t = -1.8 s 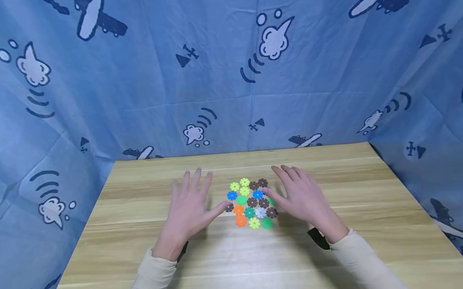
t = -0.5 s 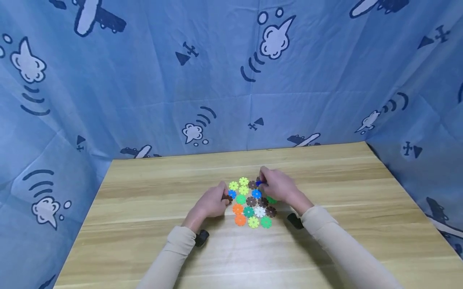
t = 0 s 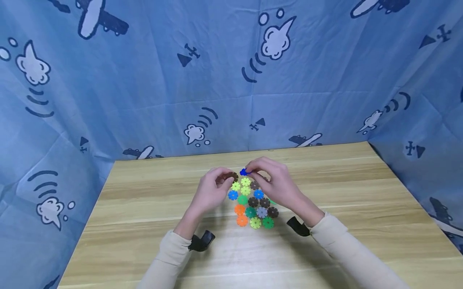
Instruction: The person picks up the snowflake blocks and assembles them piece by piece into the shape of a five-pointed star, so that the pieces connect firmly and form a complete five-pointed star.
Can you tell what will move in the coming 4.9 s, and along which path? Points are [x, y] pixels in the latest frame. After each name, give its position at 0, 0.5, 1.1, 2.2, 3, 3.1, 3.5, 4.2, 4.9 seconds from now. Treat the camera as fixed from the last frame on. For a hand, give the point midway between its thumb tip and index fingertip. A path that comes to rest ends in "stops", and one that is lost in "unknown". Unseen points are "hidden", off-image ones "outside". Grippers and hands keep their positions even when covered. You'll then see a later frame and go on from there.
brown snowflake block: [234, 177] [237, 181] [237, 183] [238, 185] [238, 187] [239, 187] [237, 187] [236, 188] [240, 191]
dark blue snowflake block: [245, 172] [244, 178] [244, 179] [245, 183] [244, 186] [245, 186] [241, 180] [232, 179] [238, 181]
green snowflake block: [273, 202] [273, 202] [273, 202] [273, 202] [273, 202] [273, 202] [273, 202] [272, 198] [266, 184]
left hand: [242, 177] [246, 180] [245, 184] [247, 187] [251, 185] [252, 184] [248, 180] [246, 178] [250, 181]
right hand: [254, 174] [257, 179] [256, 181] [257, 184] [255, 184] [255, 184] [265, 164] [280, 198] [274, 184]

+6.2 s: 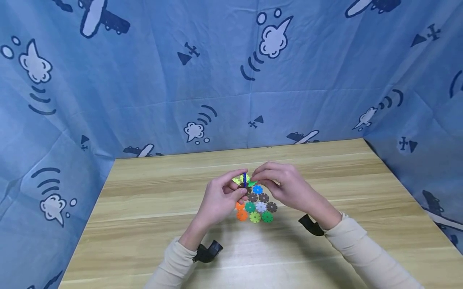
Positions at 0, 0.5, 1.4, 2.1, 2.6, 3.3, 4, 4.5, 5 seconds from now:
brown snowflake block: [245, 191] [243, 193] [251, 190] [339, 154] [343, 168] stops
dark blue snowflake block: [245, 180] [243, 184] [252, 179] [348, 154] [350, 159] [353, 168] stops
green snowflake block: [252, 183] [250, 189] [257, 186] [345, 157] [347, 162] [350, 172] stops
light blue snowflake block: [234, 191] [234, 191] [234, 191] [234, 191] [233, 192] [227, 179] [236, 180] [239, 182] [241, 186]
light blue snowflake block: [258, 189] [258, 189] [258, 189] [258, 189] [258, 189] [258, 189] [251, 173] [248, 177] [248, 182]
left hand: [255, 181] [253, 186] [260, 180] [237, 190] [241, 194] [239, 180] [246, 183] [249, 185] [249, 191]
right hand: [263, 182] [265, 184] [270, 183] [356, 158] [359, 163] [273, 175] [261, 174] [258, 178] [258, 182]

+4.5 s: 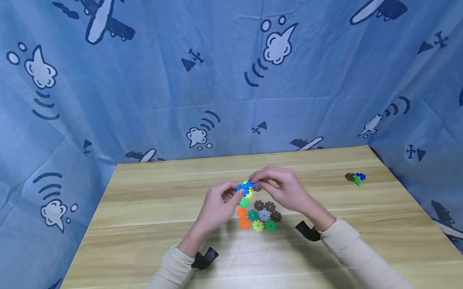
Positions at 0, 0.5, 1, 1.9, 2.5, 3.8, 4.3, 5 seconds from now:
light blue snowflake block: [242, 189] [244, 194] [245, 198] [236, 191] [237, 191] [238, 191] [238, 197] [244, 201]
light blue snowflake block: [251, 185] [251, 190] [250, 195] [232, 183] [233, 182] [236, 182] [236, 187] [244, 191]
brown snowflake block: [258, 188] [258, 188] [258, 188] [258, 188] [256, 187] [244, 184] [243, 190] [250, 196]
left hand: [252, 192] [252, 198] [254, 201] [244, 195] [245, 194] [247, 194] [246, 199] [253, 202]
right hand: [262, 185] [262, 189] [262, 194] [260, 175] [262, 188] [255, 184] [255, 189] [262, 196]

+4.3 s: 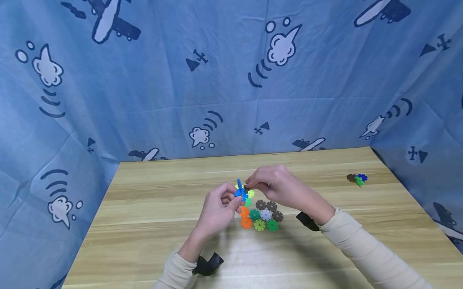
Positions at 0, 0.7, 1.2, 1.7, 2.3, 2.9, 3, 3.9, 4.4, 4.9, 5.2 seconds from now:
light blue snowflake block: [241, 196] [248, 200] [284, 165] [310, 174] [335, 181] stops
light blue snowflake block: [239, 185] [247, 190] [291, 160] [318, 170] [342, 180] hidden hidden [346, 184] stops
brown snowflake block: [247, 189] [253, 195] [293, 165] hidden hidden hidden hidden [342, 188] stops
orange snowflake block: [247, 223] [247, 223] [247, 223] [247, 223] [245, 227] [241, 228] [241, 226] [238, 195] stops
teal snowflake block: [255, 214] [255, 214] [255, 214] [255, 214] [255, 214] [255, 214] [255, 214] [255, 214] [253, 216] [257, 205] [254, 187]
left hand: [249, 199] [255, 201] [255, 206] [256, 224] [252, 227] [247, 229] [248, 226] [246, 195] [249, 198] [250, 195] [248, 192]
right hand: [257, 188] [265, 195] [302, 166] unknown

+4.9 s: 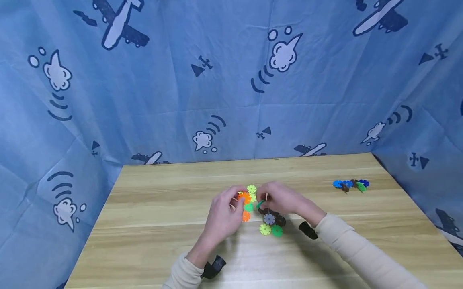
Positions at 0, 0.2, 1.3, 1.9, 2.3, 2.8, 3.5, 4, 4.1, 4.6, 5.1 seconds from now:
orange snowflake block: [244, 198] [243, 197] [247, 198] [248, 201] [249, 208] [251, 207] [245, 197] [245, 195] [244, 196] [243, 196] [239, 195]
teal snowflake block: [260, 206] [258, 188] [254, 193] [255, 195] [253, 201] [250, 195] [245, 186] [243, 185] [242, 185] [241, 186] [237, 184]
orange snowflake block: [245, 216] [245, 216] [245, 216] [245, 216] [245, 216] [245, 216] [245, 216] [245, 216] [245, 216] [244, 216] [248, 183]
right hand: [268, 206] [266, 190] [263, 193] [268, 195] [274, 202] [272, 202] [261, 172] [258, 202] [256, 210] [251, 215] [258, 185]

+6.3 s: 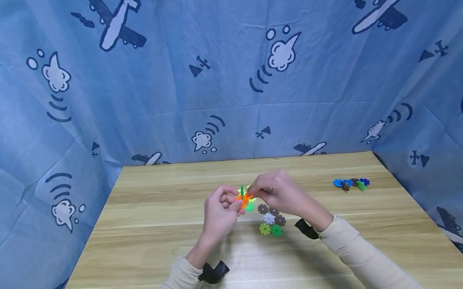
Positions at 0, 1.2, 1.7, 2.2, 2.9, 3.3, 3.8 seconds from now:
orange snowflake block: [242, 202] [258, 177] [304, 150] hidden hidden [323, 184] [323, 184]
teal snowflake block: [242, 192] [263, 168] [313, 146] hidden hidden [332, 183] [332, 183]
orange snowflake block: [248, 197] [267, 175] [313, 150] hidden hidden [330, 188] [330, 188]
light green snowflake block: [250, 206] [250, 206] [250, 206] [249, 210] [246, 217] [244, 213] [248, 201]
left hand: [248, 198] [252, 188] [259, 205] [257, 214] [254, 219] [253, 213] [258, 199]
right hand: [260, 194] [275, 177] [320, 154] unknown

